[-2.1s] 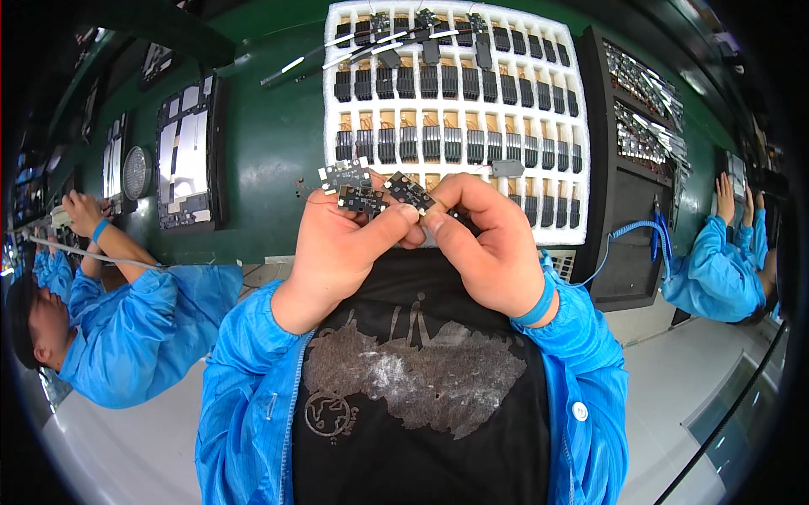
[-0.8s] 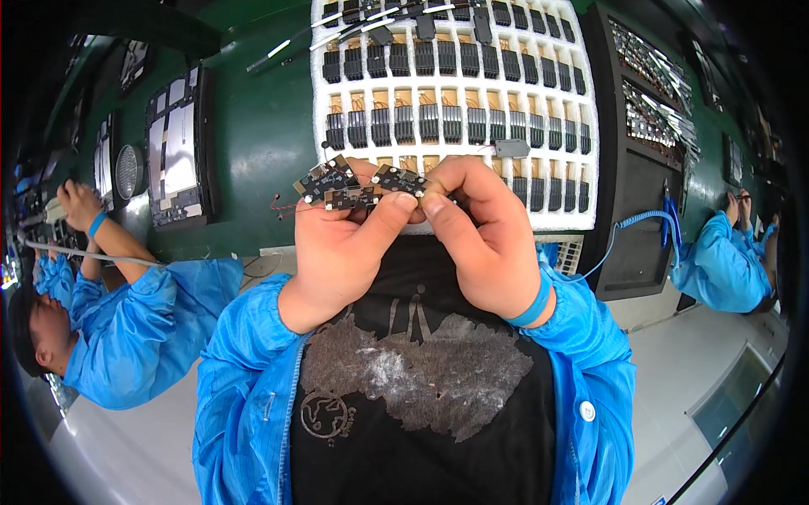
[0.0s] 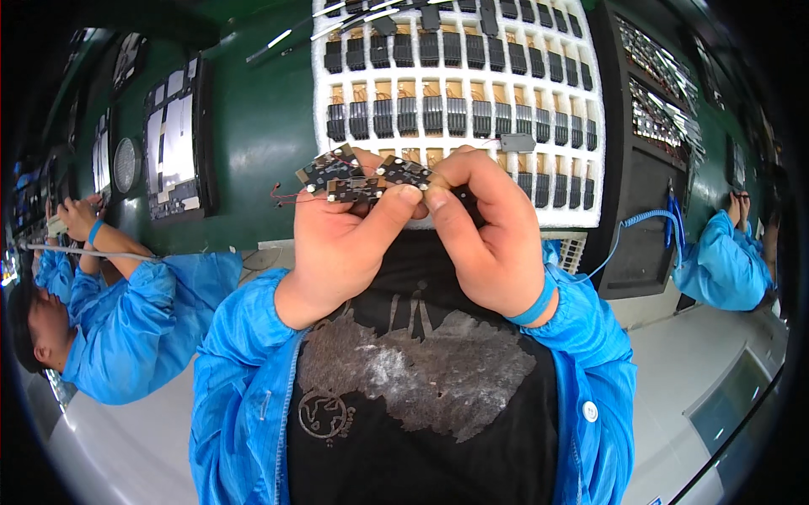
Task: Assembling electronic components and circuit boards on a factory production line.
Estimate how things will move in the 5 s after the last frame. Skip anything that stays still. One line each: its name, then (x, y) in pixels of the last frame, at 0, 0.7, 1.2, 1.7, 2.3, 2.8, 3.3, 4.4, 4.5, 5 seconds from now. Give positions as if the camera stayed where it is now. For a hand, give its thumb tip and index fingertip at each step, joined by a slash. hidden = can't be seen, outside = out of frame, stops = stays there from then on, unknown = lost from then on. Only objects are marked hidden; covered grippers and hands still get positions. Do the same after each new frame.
small black circuit board with ribbon cable: (406, 173) (414, 180) (418, 180) (433, 182) (469, 71) outside hidden outside stops
small black circuit board with ribbon cable: (354, 191) (363, 195) (368, 195) (385, 182) (232, 102) (230, 121) (339, 136) (378, 141) (381, 144) (350, 109)
small black circuit board with ribbon cable: (330, 169) (342, 173) (349, 171) (380, 149) (222, 81) (214, 109) (313, 110) hidden hidden hidden
left hand: (407, 193)/(398, 174) (417, 207)/(408, 184) (420, 196)/(419, 181) (428, 195)/(430, 189) (273, 83)/(293, 87) (249, 110)/(279, 110) (342, 143)/(405, 150) (386, 158)/(404, 195) (384, 158)/(404, 195) (355, 119)/(393, 118)
right hand: (438, 197)/(436, 192) (439, 207)/(444, 204) (438, 207)/(447, 205) (460, 209)/(460, 182) (478, 88)/(486, 93) outside (483, 11)/(483, 19) (398, 154)/(405, 161) (400, 152)/(408, 162) (376, 126)/(386, 136)

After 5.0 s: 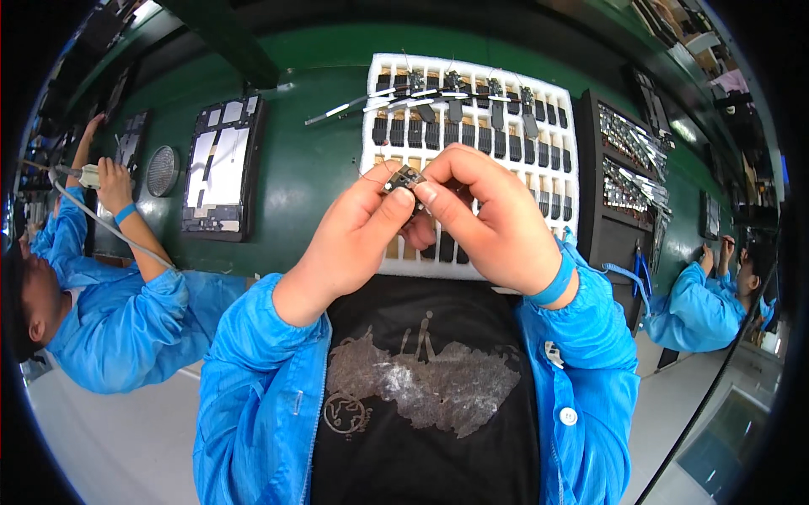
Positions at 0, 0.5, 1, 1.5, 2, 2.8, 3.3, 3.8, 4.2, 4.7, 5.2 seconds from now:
small black circuit board with ribbon cable: (406, 179) (431, 155) (419, 179) (416, 186) (440, 199) (443, 207) (448, 215) (456, 215) (458, 220) stops
small black circuit board with ribbon cable: hidden hidden (397, 168) (395, 172) (420, 187) (425, 196) (423, 193) (419, 188) (420, 195) (420, 199) (419, 204)
small black speaker module: hidden hidden (508, 214) (503, 215) (525, 230) (504, 245) hidden hidden hidden hidden hidden
left hand: (408, 187)/(429, 190) (438, 165)/(458, 172) (402, 167)/(437, 197) (394, 171)/(434, 196) (428, 189)/(457, 205) (436, 203)/(458, 218) (447, 204)/(459, 213) (450, 217)/(458, 196) (455, 220)/(458, 198) unknown
right hand: (426, 194)/(430, 202) (460, 173)/(464, 166) (516, 227)/(517, 208) (514, 230)/(513, 214) (518, 237)/(518, 228) (520, 231)/(489, 245) (495, 248)/(494, 239) (483, 252)/(488, 234) (478, 248)/(486, 231) (479, 250)/(484, 230) (483, 251)/(487, 240)

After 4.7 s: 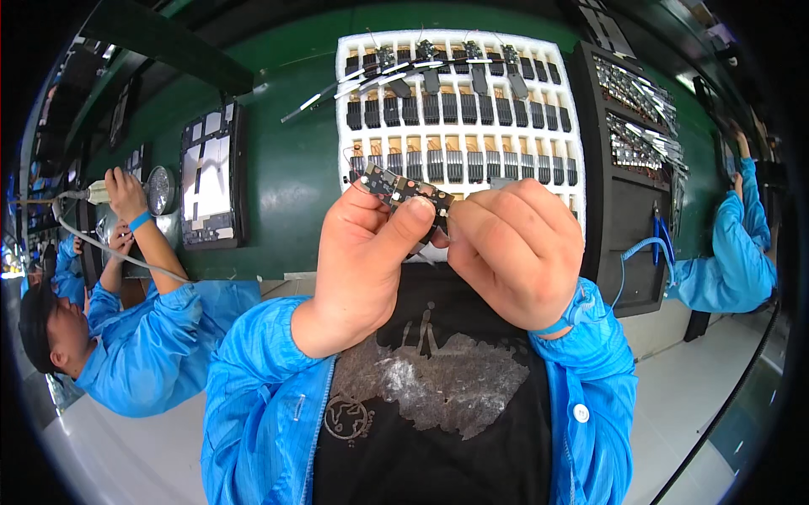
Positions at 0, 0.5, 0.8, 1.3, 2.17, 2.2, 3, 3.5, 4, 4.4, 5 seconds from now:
small black circuit board with ribbon cable: (430, 198) (429, 203) (409, 198) (429, 202) (426, 212) (425, 212) (429, 218) stops
small black circuit board with ribbon cable: (381, 184) (382, 189) (364, 186) (388, 189) stops
right hand: (464, 230)/(460, 208) (465, 231)/(464, 219) (467, 234)/(460, 222) (469, 236)/(464, 211) (463, 236)/(463, 226) (462, 238)/(463, 228) (469, 238)/(476, 231) (481, 237)/(479, 226) (471, 242)/(474, 231) (480, 238)/(474, 230) (480, 239)/(472, 229)

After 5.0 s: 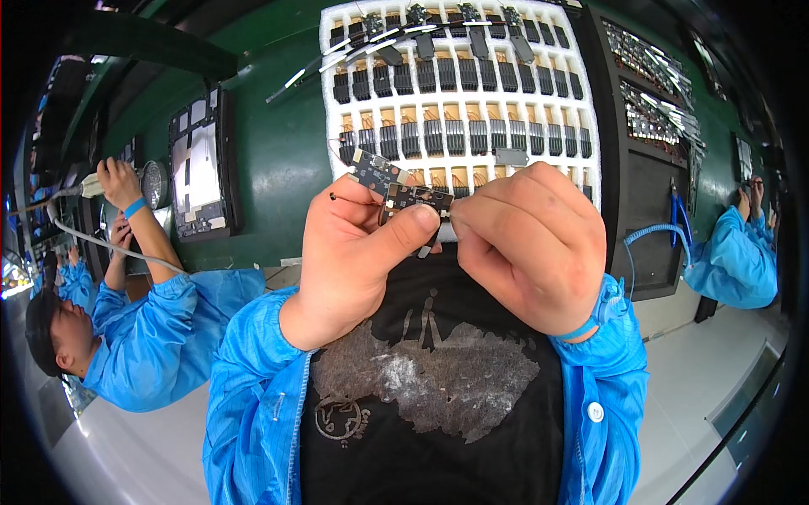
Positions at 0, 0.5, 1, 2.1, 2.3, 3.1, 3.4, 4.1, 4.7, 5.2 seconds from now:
small black circuit board with ribbon cable: (420, 199) (415, 208) (414, 204) (406, 211) (407, 217) (425, 217) (436, 217) (402, 15) outside outside
small black circuit board with ribbon cable: (374, 172) (369, 179) (369, 175) (358, 185) (361, 188) (385, 184) (408, 186) (262, 161) (259, 199) (279, 189)
small black speaker module: hidden hidden hidden (498, 240) (498, 245) hidden hidden (395, 77) hidden hidden
left hand: (426, 218)/(428, 175) (422, 224)/(419, 186) (422, 218)/(419, 184) (424, 222)/(407, 198) (424, 226)/(410, 204) (432, 234)/(432, 193) (439, 239)/(436, 208) (229, 167)/(299, 168) (244, 199)/(283, 186) (267, 193)/(292, 177)
right hand: (484, 221)/(473, 210) (480, 224)/(469, 210) (482, 216)/(469, 206) (471, 222)/(462, 213) (469, 226)/(465, 219) (466, 241)/(462, 216) (456, 246)/(454, 232) (408, 47)/(407, 70) outside outside

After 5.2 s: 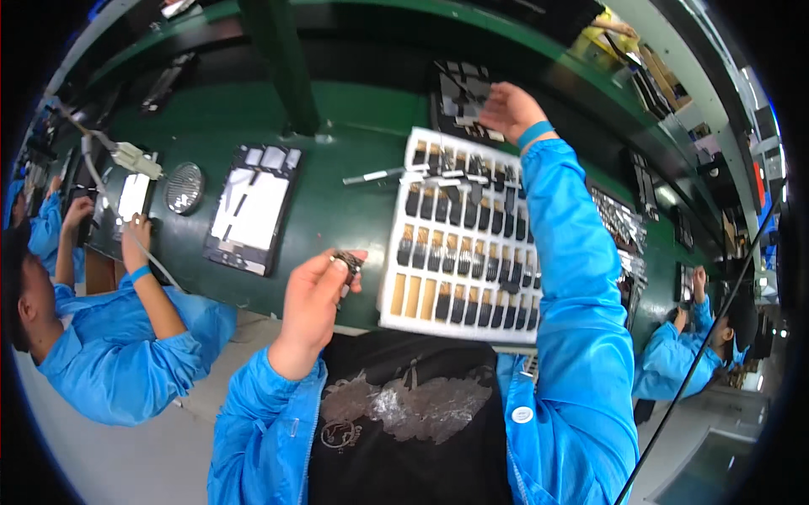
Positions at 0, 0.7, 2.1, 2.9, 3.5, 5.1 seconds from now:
small black circuit board with ribbon cable: (346, 263) (387, 285) (435, 295) (434, 295) (434, 298) (454, 301)
small black speaker module: hidden (501, 280) (480, 316) (481, 318) (482, 319) hidden
left hand: (338, 263)/(356, 256) (397, 281)/(401, 277) (440, 298)/(436, 291) (438, 298)/(433, 294) (440, 302)/(437, 296) (459, 308)/(455, 305)
right hand: (495, 85)/(487, 93) (507, 292)/(505, 277) (463, 318)/(463, 316) (460, 317)/(459, 314) (463, 317)/(462, 313) (478, 323)/(486, 318)

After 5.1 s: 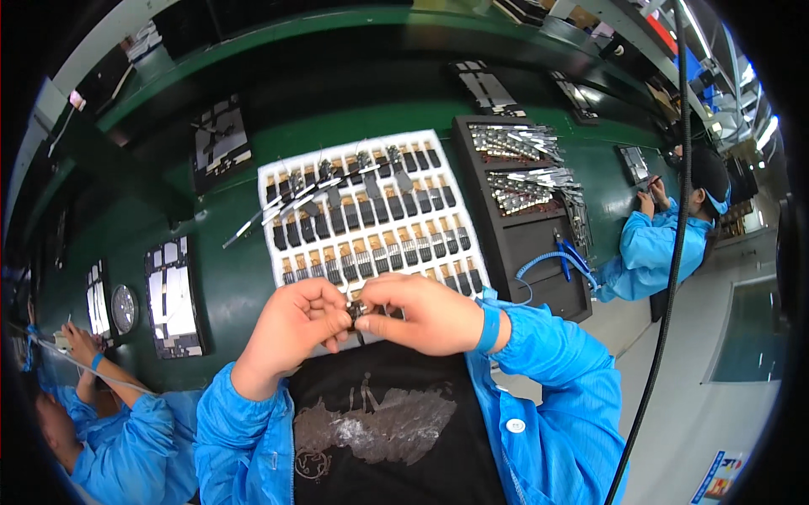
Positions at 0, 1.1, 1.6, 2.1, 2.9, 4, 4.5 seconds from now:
small black circuit board with ribbon cable: (355, 309) (474, 89) (492, 95) stops
blue-handled cutting pliers: (569, 258) (569, 258) (569, 258) (569, 258) hidden (541, 278) (541, 281)
strip of joined circuit boards with ribbon cables: hidden hidden (523, 203) (523, 203) (509, 204) (509, 229) (527, 209)
left hand: (350, 317)/(347, 315) (275, 327)/(277, 314) (278, 312)/(278, 298) (325, 318)/(321, 302) (515, 185)/(510, 175) (515, 219)/(504, 219) (542, 193)/(537, 186)
right hand: (366, 326)/(376, 317) (487, 73)/(479, 78) (545, 79)/(545, 92) (670, 228)/(678, 225) (555, 272)/(577, 252) (538, 294)/(527, 271) (537, 297)/(528, 276)

